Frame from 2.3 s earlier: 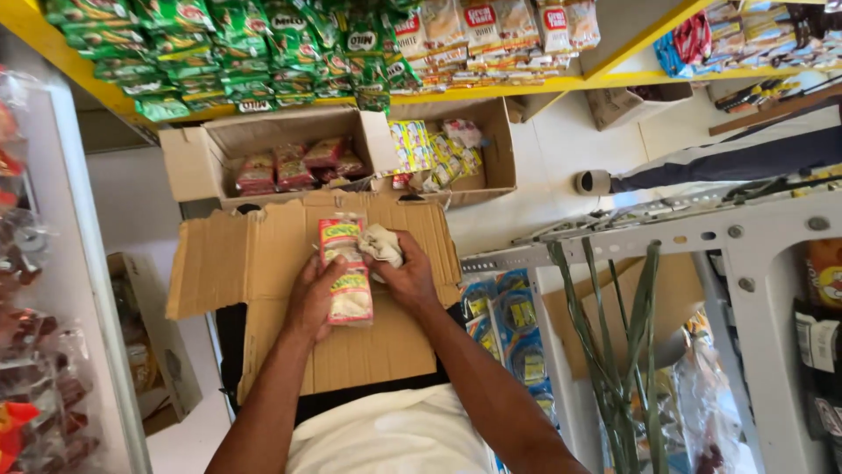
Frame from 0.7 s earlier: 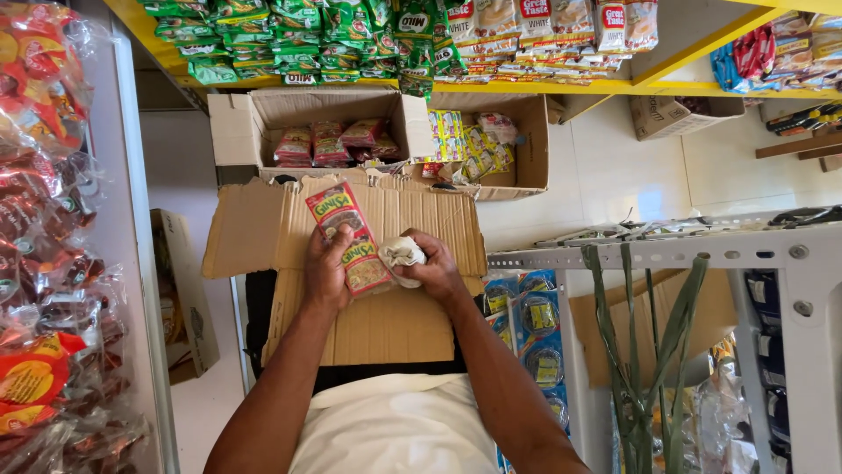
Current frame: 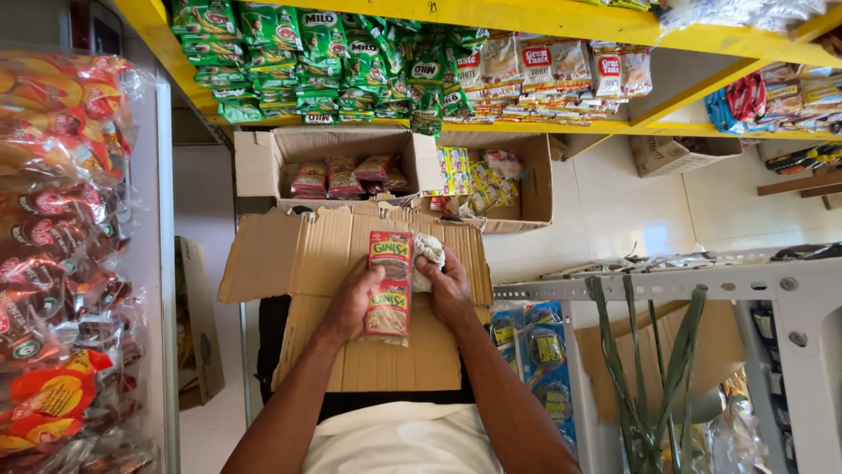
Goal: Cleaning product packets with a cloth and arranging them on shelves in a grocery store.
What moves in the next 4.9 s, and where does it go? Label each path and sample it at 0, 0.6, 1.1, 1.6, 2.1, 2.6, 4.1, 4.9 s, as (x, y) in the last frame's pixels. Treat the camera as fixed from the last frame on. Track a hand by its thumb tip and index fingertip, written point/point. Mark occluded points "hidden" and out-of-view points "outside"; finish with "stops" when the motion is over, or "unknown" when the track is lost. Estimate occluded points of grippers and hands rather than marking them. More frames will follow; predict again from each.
red Ginisa seasoning packet: (388, 286) (388, 274) (386, 278) (382, 292) (379, 287) (383, 294) (371, 280) (384, 287)
crumpled white cloth: (428, 255) (421, 265) (411, 273) (421, 247) (382, 299) (399, 271) (422, 286) (427, 290)
left hand: (388, 271)/(391, 258) (370, 263)/(369, 238) (371, 259)/(380, 256) (366, 264)/(398, 269) (368, 266)/(393, 268) (372, 267)/(402, 269) (364, 270)/(371, 258) (383, 305)/(382, 266)
right hand: (414, 257)/(419, 244) (406, 270)/(409, 252) (395, 292)/(403, 269) (409, 260)/(420, 243) (380, 316)/(384, 286) (396, 286)/(400, 262) (411, 290)/(417, 272) (413, 314)/(417, 277)

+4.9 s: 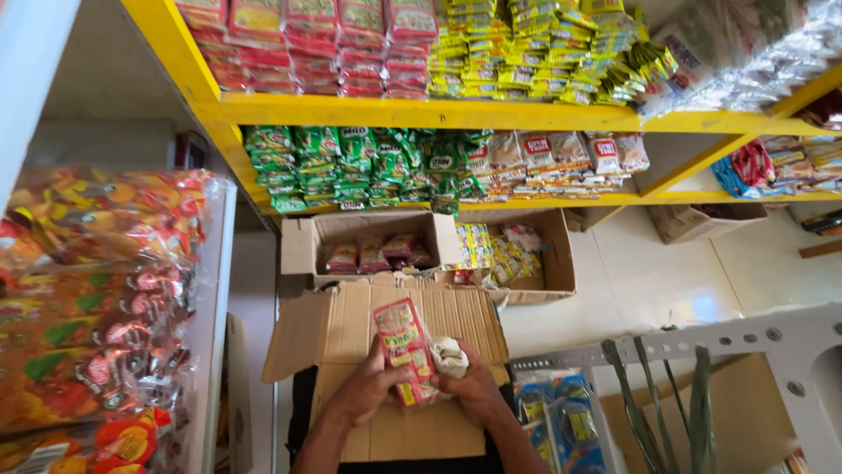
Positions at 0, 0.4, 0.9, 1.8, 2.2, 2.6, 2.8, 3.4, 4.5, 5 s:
red Ginisa seasoning packet: (408, 352) (398, 328) (342, 132) outside outside outside stops
crumpled white cloth: (449, 358) (446, 360) (439, 308) (387, 333) (405, 300) (442, 305) (446, 303) (482, 361) (420, 337) (417, 344)
flattened brown cardboard sheet: (401, 367) (401, 367) (401, 367) (401, 367) (390, 318) (394, 322) (391, 326) (402, 358) (395, 389) (401, 390)
left hand: (408, 372)/(406, 335) (394, 344)/(387, 305) (338, 162)/(322, 125) outside (274, 41)/(271, 16) (301, 125)/(279, 87) (359, 268)/(336, 245) (351, 359)/(333, 335) (358, 311)/(352, 287) (393, 262)/(398, 249)
right hand: (436, 382)/(440, 345) (437, 376)/(439, 343) (431, 319)/(436, 294) (385, 351)/(388, 327) (403, 314)/(407, 293) (436, 317)/(447, 300) (441, 320)/(453, 302) (469, 369)/(478, 350) (413, 357)/(421, 335) (413, 359)/(419, 334)

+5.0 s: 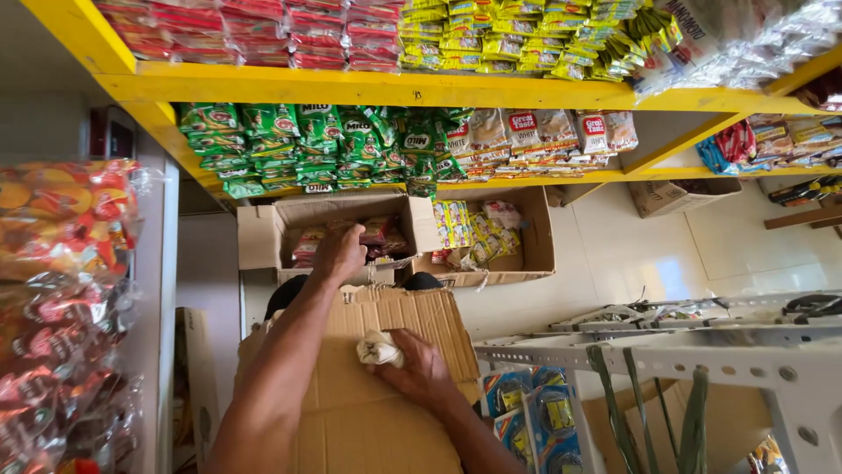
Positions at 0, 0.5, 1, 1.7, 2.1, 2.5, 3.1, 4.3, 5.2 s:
crumpled white cloth: (379, 350) (370, 333) (370, 326) (421, 309) (436, 323) (389, 349) (371, 364) (433, 328) (428, 314)
red Ginisa seasoning packet: (378, 229) (378, 229) (346, 200) (347, 291) (364, 323) (354, 342) (361, 337) (366, 353) (367, 336)
left hand: (356, 247)/(361, 231) (358, 248)/(374, 220) (328, 207)/(330, 198) (317, 320)/(323, 276) (325, 349)/(324, 308) (336, 315)/(358, 307) (350, 319)/(364, 316) (352, 334)/(369, 327) (296, 321)/(361, 300)
right hand: (373, 368)/(381, 339) (367, 349)/(371, 322) (366, 343)/(368, 317) (421, 315)/(420, 302) (441, 324)/(418, 300) (389, 362)/(387, 334) (364, 377)/(372, 352) (436, 330)/(432, 307) (424, 315)/(423, 302)

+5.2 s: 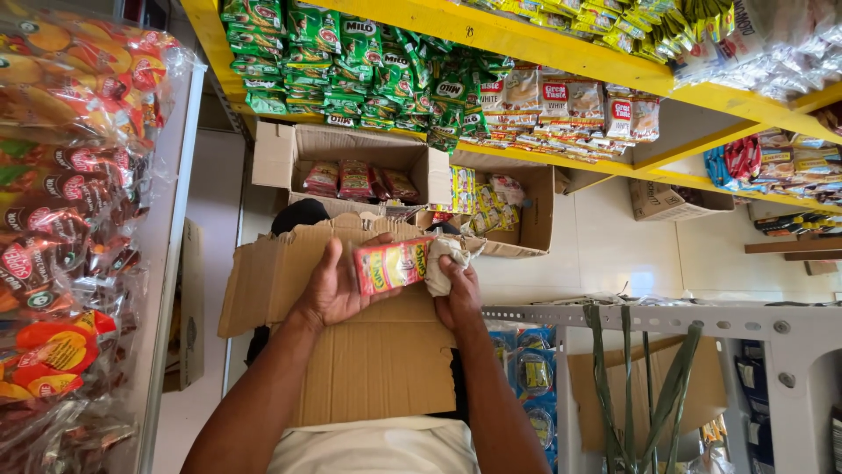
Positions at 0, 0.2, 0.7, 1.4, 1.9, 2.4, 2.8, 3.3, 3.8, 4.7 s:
crumpled white cloth: (447, 262) (439, 261) (390, 288) (386, 289) (383, 290) (406, 271) (437, 253) (438, 252) (412, 262) (402, 281)
left hand: (330, 236)/(389, 234) (359, 250)/(387, 233) (372, 248)/(393, 236) (375, 251)/(392, 235) (371, 246)/(390, 236) (371, 251)/(389, 235) (377, 253)/(395, 235) (376, 252)/(393, 236) (376, 255)/(391, 237) (381, 262)/(395, 241)
right hand: (444, 262)/(444, 251) (432, 258)/(437, 250) (376, 298)/(390, 276) (375, 298)/(389, 274) (378, 299)/(390, 276) (393, 276)/(406, 266) (419, 254)/(434, 258) (420, 261)/(438, 245) (414, 270)/(417, 249) (402, 291)/(398, 265)

